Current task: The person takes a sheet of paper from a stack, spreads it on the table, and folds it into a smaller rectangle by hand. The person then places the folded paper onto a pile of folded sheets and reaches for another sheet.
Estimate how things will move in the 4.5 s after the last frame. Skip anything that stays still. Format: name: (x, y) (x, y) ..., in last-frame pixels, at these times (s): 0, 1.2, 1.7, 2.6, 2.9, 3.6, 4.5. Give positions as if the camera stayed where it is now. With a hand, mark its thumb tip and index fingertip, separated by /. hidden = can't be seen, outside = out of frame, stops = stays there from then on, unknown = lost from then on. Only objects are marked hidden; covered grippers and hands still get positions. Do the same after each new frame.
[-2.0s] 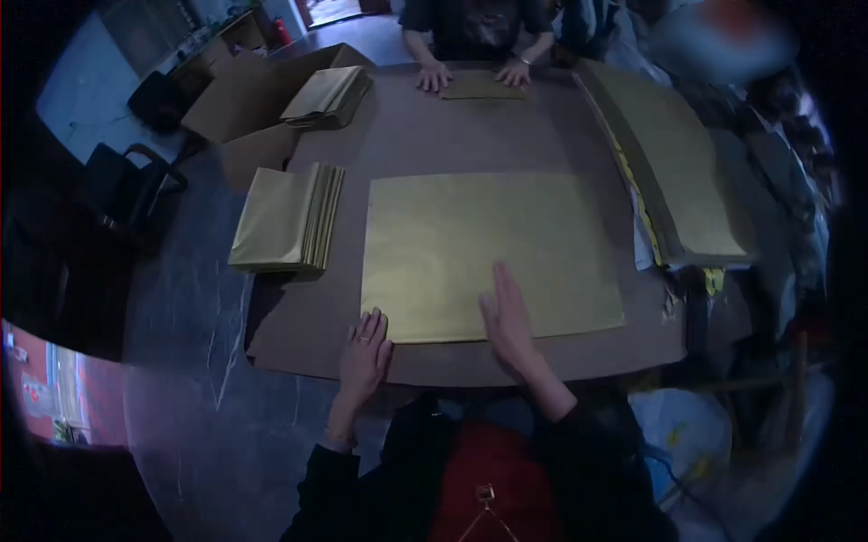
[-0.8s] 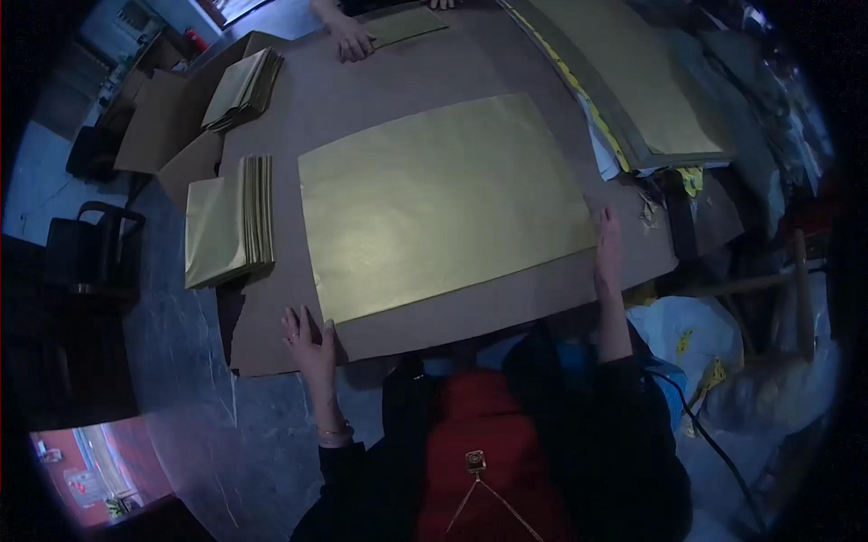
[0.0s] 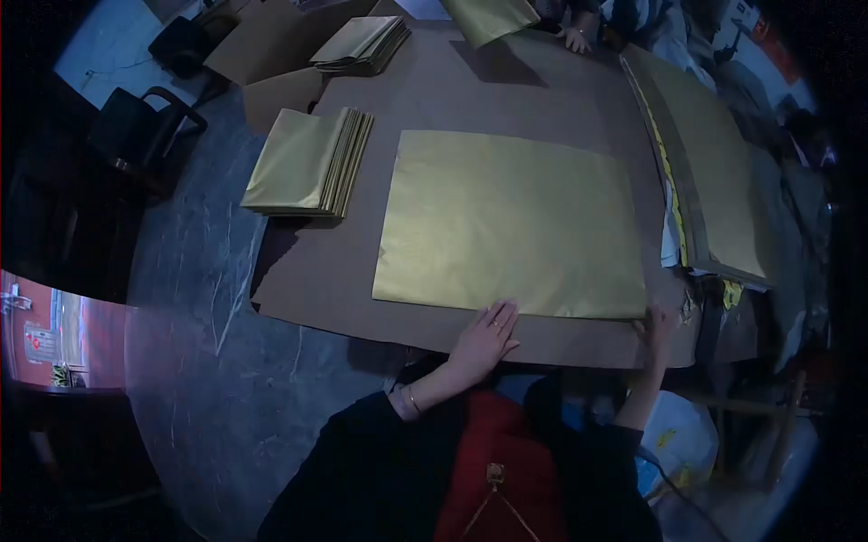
gold paper sheet: (509, 224) (451, 214) stops
left hand: (517, 344)/(517, 310) (506, 345)/(514, 318) (509, 343)/(520, 316) (509, 346)/(518, 319) (511, 347)/(518, 316) (374, 307)/(368, 295) (381, 315)/(379, 296)
right hand: (652, 304)/(639, 313) (406, 293)/(389, 264) (399, 294)/(379, 268) (394, 294)/(377, 269) (390, 299)/(377, 268) stops

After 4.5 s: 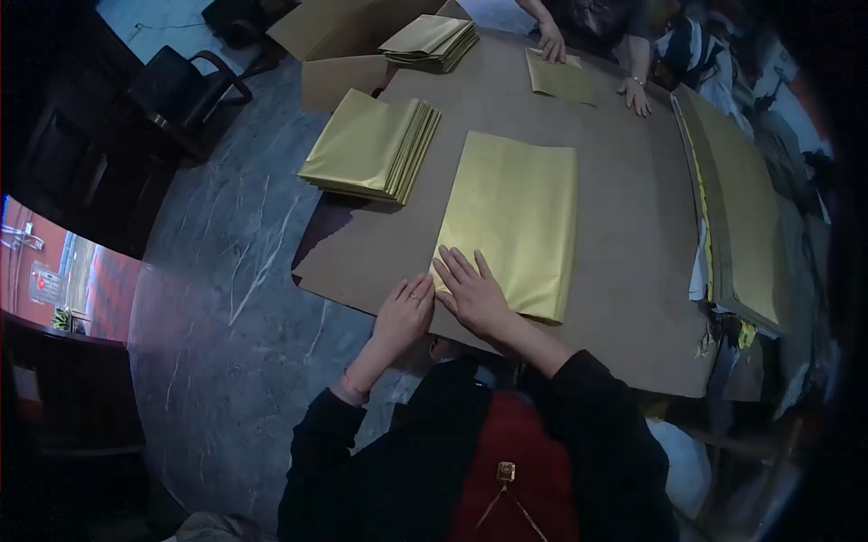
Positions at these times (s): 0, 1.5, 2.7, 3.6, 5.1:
left hand: (429, 306)/(431, 287) (478, 301)/(473, 287) (513, 303)/(500, 258) (513, 304)/(501, 258) (563, 341)/(570, 300)
right hand: (439, 295)/(438, 261) (556, 353)/(561, 330) (544, 299)/(553, 265) (567, 179)/(568, 157) (583, 343)/(582, 320)

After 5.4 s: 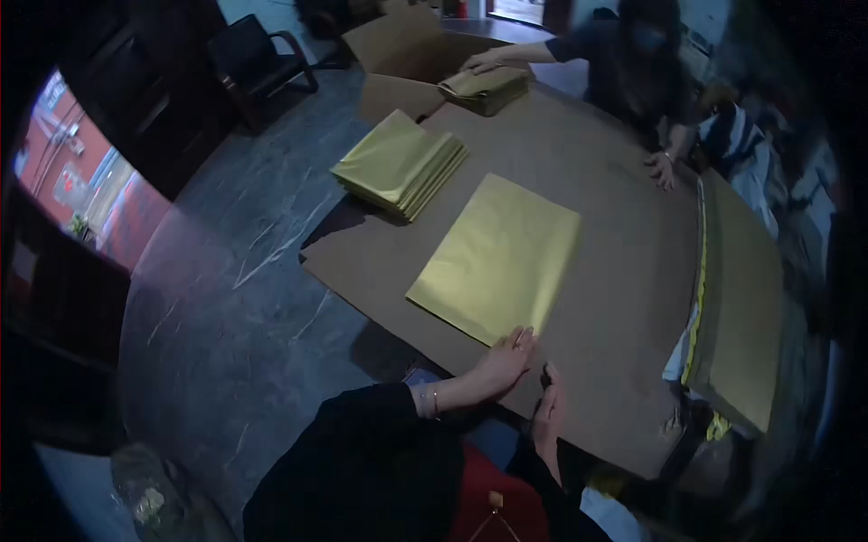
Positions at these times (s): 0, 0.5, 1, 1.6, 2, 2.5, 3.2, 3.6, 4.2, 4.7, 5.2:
gold paper sheet: (499, 257) (496, 259) (501, 262) (513, 266) (561, 289) (567, 260) (520, 319) (523, 333) (521, 329) (527, 320) (533, 288)
left hand: (525, 368)/(532, 337) (529, 356)/(532, 335) (528, 357)/(536, 336) (515, 356)/(521, 347) (520, 330)/(525, 314) (473, 265)/(490, 265) (479, 372)/(497, 355) (493, 350)/(515, 326) (481, 318)/(499, 291) (452, 317)/(477, 305) (468, 287)/(462, 292)
right hand: (549, 387)/(547, 368) (550, 379)/(554, 364) (562, 370)/(563, 356) (537, 343)/(522, 361) (559, 349)/(542, 337) (587, 364)/(590, 354) (545, 402)/(548, 392) (555, 433)/(555, 420) (546, 399)/(546, 366) (573, 363)/(570, 352) (586, 312)/(581, 316)

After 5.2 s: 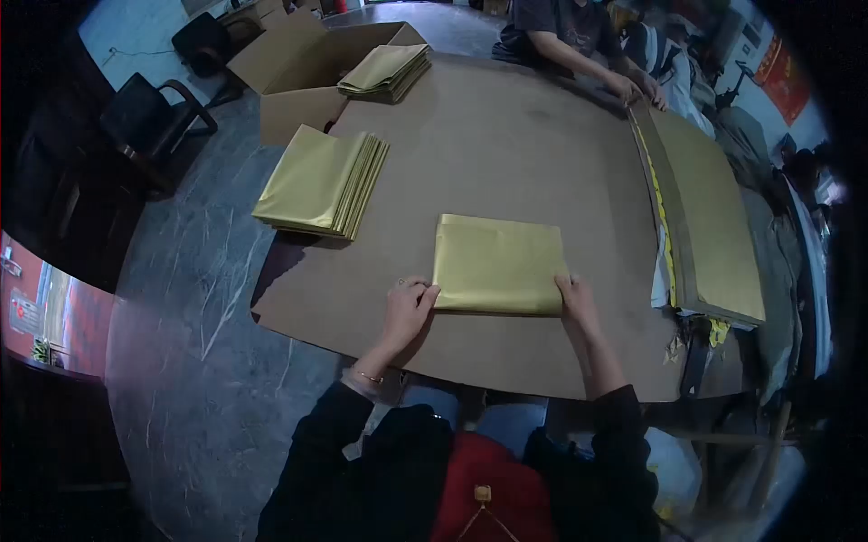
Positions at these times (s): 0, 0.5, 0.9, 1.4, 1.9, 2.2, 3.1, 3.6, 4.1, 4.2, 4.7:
left hand: (434, 288)/(429, 294) (438, 292)/(427, 297) (437, 298)/(427, 306) (435, 295)/(424, 297) (465, 265)/(449, 231) (466, 263)/(449, 230) (469, 253)/(463, 221) (473, 254)/(464, 223) (458, 265)/(446, 225) (452, 284)/(442, 227) unknown
right hand: (559, 272)/(554, 276) (556, 265)/(560, 275) (554, 260)/(560, 272) (552, 260)/(559, 270) (553, 261)/(561, 274) (553, 260)/(560, 273) (473, 243)/(480, 219) (518, 242)/(535, 222) (538, 243)/(557, 226) (537, 243)/(556, 225) (497, 250)/(513, 231)

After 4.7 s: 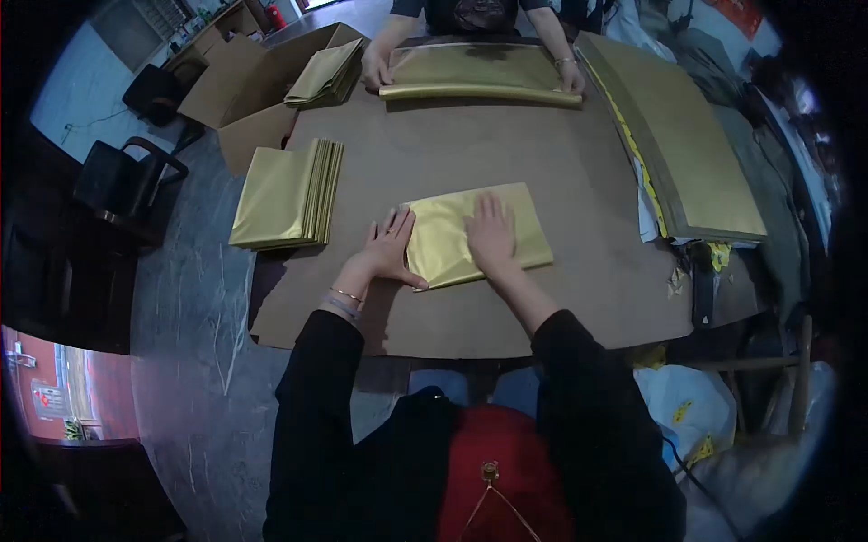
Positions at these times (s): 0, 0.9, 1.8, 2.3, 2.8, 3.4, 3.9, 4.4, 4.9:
gold paper sheet: (475, 236) (468, 234) (478, 222) (274, 163) (271, 192) stops
right hand: (466, 219)/(478, 197) (522, 231)/(540, 207) (531, 241)/(542, 224) (536, 240)/(543, 222) (533, 247)/(540, 227) (532, 248)/(536, 228) (702, 231)/(713, 211) (693, 224)/(693, 208) (694, 223)/(693, 213)

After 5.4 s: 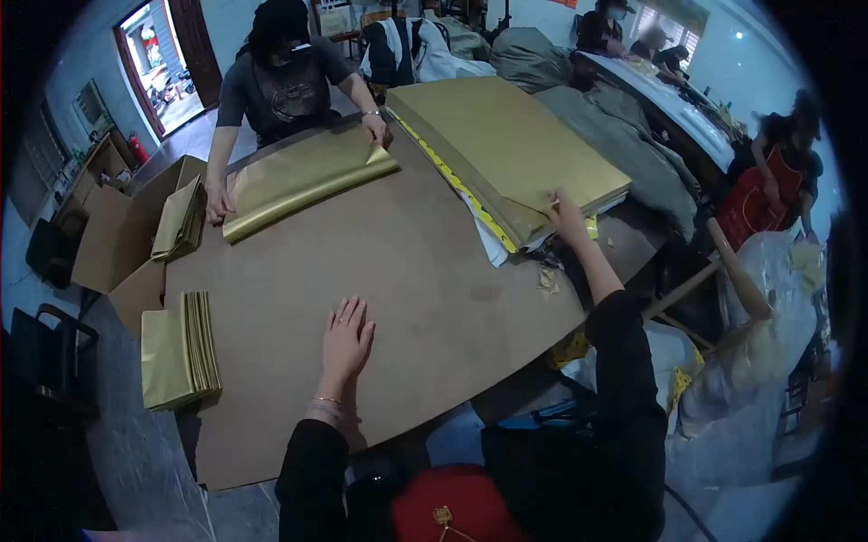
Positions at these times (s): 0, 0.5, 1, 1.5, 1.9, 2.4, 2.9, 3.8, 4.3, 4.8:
right hand: (548, 206)/(549, 197) (540, 227)/(534, 212) (540, 228)/(535, 215) (541, 227)/(534, 214) (541, 230)/(533, 220) (536, 217)/(537, 211) (554, 208)/(551, 196) (541, 223)/(537, 214) (541, 218)/(539, 215) (540, 218)/(544, 214)

